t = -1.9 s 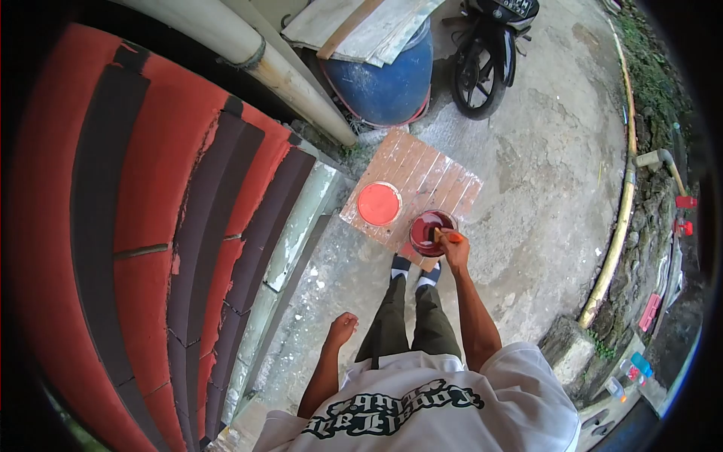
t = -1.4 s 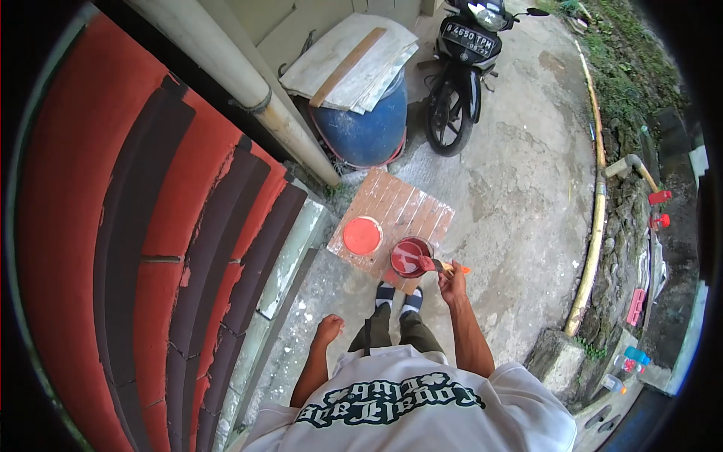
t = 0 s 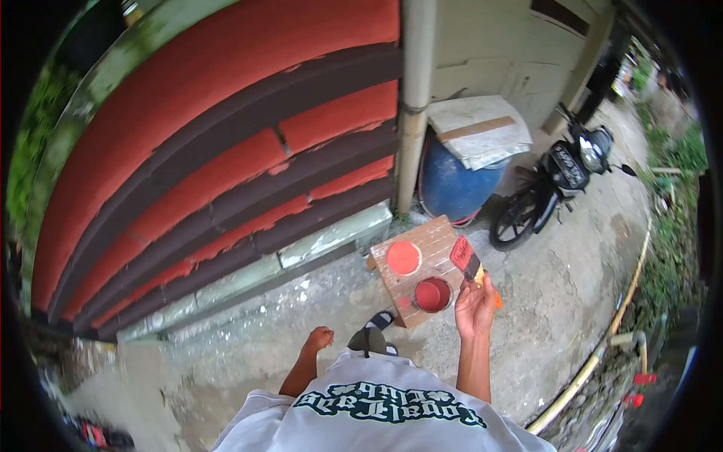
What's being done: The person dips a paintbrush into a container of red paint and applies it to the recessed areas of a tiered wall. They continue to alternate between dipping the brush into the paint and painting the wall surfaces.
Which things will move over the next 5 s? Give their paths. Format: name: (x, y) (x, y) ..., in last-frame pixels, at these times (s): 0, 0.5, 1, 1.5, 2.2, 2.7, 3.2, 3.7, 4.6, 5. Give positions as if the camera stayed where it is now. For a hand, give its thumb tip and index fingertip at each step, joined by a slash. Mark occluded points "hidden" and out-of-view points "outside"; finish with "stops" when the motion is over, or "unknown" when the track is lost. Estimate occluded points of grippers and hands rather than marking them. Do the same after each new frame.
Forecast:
paintbrush with orange-tipped wooden handle: (476, 272) (375, 310) (232, 370) (161, 415) (130, 425) (107, 412) (98, 404) (93, 385) (113, 376) (127, 368)
left hand: (332, 332)/(332, 338) (308, 391)/(313, 394) (295, 426)/(297, 427) (276, 451)/(278, 451) outside outside outside (153, 432)/(155, 433) (116, 359)/(114, 356) (112, 328)/(112, 327)
right hand: (487, 277)/(482, 268) (380, 309)/(382, 300) (232, 371)/(228, 354) (159, 416)/(155, 406) (128, 425)/(126, 419) (104, 411)/(104, 407) (95, 403)/(96, 398) (91, 384)/(92, 379) (111, 377)/(113, 370) (125, 368)/(128, 363)

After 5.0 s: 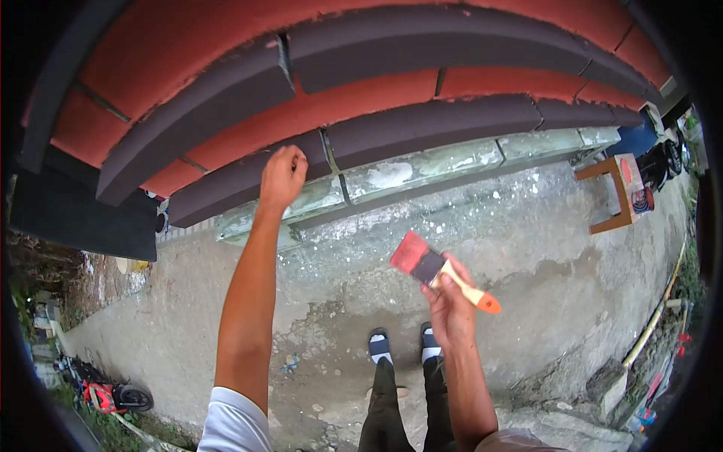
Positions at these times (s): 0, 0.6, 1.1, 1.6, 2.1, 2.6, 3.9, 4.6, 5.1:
paintbrush with orange-tipped wooden handle: (444, 272) (428, 122) (435, 101) (444, 102) (426, 110) (436, 110) (465, 110) (467, 98) (399, 125)
left hand: (304, 160)/(297, 162) (307, 137)/(301, 147) stops
right hand: (443, 275)/(445, 253) (417, 117)/(427, 105) (421, 89)/(431, 81) (431, 89)/(442, 82) (417, 102)/(424, 92) (425, 101)/(435, 93) (455, 97)/(461, 90) (459, 86)/(465, 81) (398, 116)/(397, 106)

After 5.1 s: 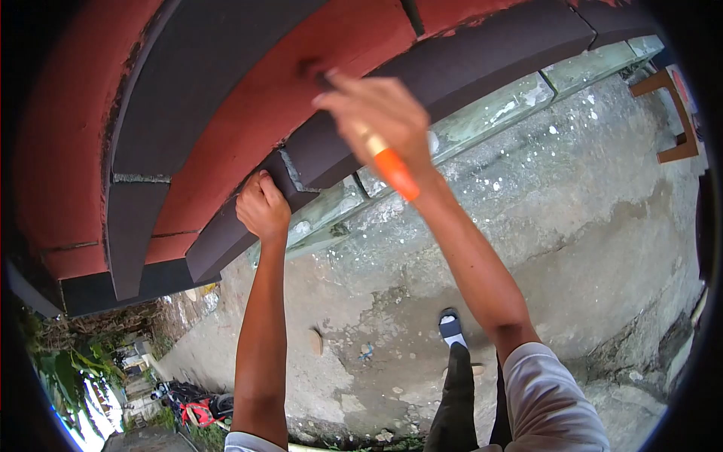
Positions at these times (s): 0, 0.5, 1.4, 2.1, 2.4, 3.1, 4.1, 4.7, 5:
paintbrush with orange-tipped wooden handle: (356, 122) (333, 141) (417, 88) (306, 135) (279, 161) (224, 206) (213, 191) stops
left hand: (263, 172)/(267, 184) (262, 171)/(265, 183) (262, 173)/(267, 180) (264, 174)/(267, 187) (265, 175)/(268, 189) (225, 202)/(228, 216) (233, 202)/(235, 216) stops
right hand: (349, 106)/(335, 93) (333, 142)/(316, 135) (390, 93)/(377, 91) (296, 135)/(283, 136) (272, 158)/(258, 163) (220, 201)/(213, 206) (200, 188)/(194, 192) (193, 175)/(195, 177) (200, 182)/(202, 181)

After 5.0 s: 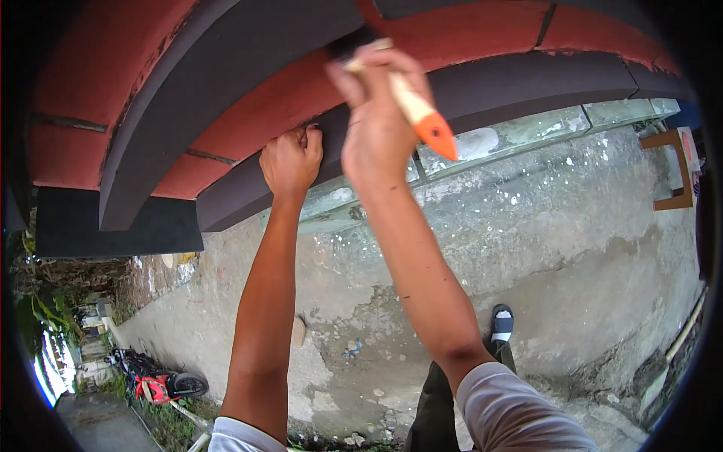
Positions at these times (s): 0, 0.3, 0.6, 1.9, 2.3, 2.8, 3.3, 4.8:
paintbrush with orange-tipped wooden handle: (387, 73) (367, 78) (390, 91) (446, 121) (375, 141) (454, 119) (461, 100) (366, 131)
right hand: (372, 55)/(378, 55) (343, 55)/(348, 57) (366, 83)/(357, 83) (421, 102)/(413, 97) (365, 117)/(359, 120) (438, 87)/(435, 89) (437, 84)/(427, 83) (351, 131)/(344, 130)

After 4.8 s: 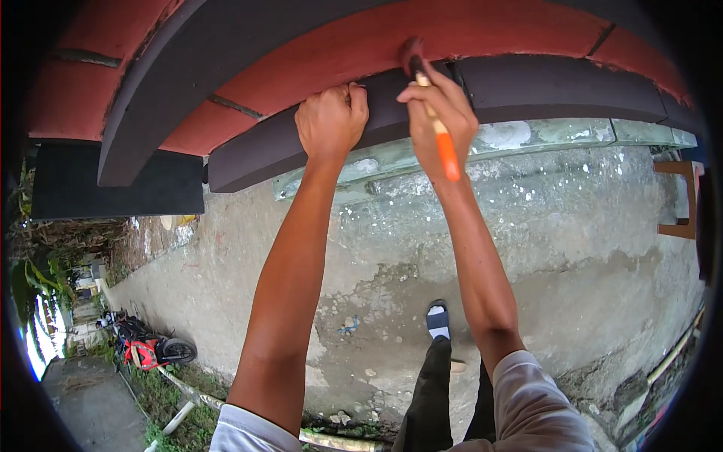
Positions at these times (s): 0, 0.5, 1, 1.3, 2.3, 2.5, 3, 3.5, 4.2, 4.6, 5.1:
paintbrush with orange-tipped wooden handle: (428, 99) (455, 92) (519, 88) (374, 103) (633, 176) (634, 306) hidden hidden hidden hidden hidden
left hand: (356, 88)/(348, 104) (355, 86)/(347, 104) (353, 85)/(346, 97) (357, 87)/(343, 104) (355, 89)/(346, 98) (377, 131)/(358, 111) (474, 304)/(475, 295) (565, 342)/(561, 338) (579, 343)/(573, 343) (626, 297)/(621, 303) (683, 271)/(679, 273)
right hand: (411, 97)/(405, 95) (431, 81)/(421, 79) (492, 74)/(480, 73) (369, 106)/(366, 105) (623, 164)/(627, 155) (632, 299)/(639, 286) unknown

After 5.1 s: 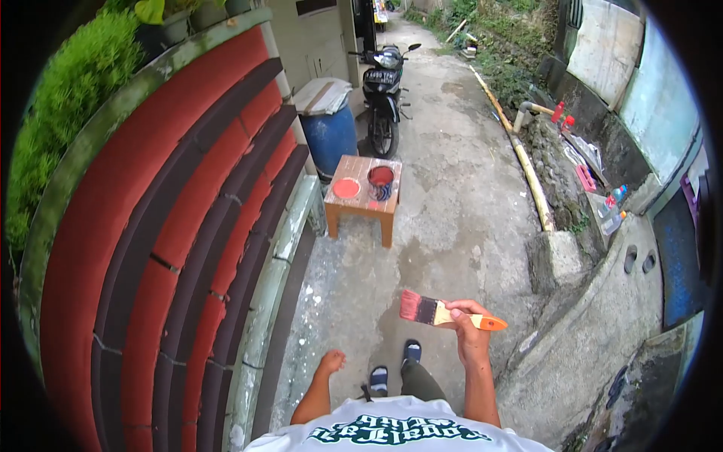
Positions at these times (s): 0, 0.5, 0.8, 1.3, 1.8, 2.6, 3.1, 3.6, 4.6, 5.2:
paintbrush with orange-tipped wooden handle: (448, 314) (479, 201) (459, 177) (428, 121) (412, 103) (393, 137) (382, 164) (377, 172) (385, 165) (388, 162)
left hand: (342, 355)/(345, 356) (359, 330)/(359, 330) (371, 301)/(372, 302) (362, 249)/(363, 253) (360, 201)/(360, 202) (370, 195)/(370, 199) (369, 211)/(369, 213) (367, 218)/(368, 221) (364, 216)/(365, 220) (356, 212)/(357, 214)
right hand: (456, 310)/(450, 305) (487, 195)/(479, 198) (467, 170)/(459, 175) (433, 116)/(427, 121) (416, 99)/(412, 103) (393, 131)/(392, 138) (381, 164)/(380, 164) (376, 173)/(374, 172) (386, 161)/(386, 164) (397, 158)/(393, 160)

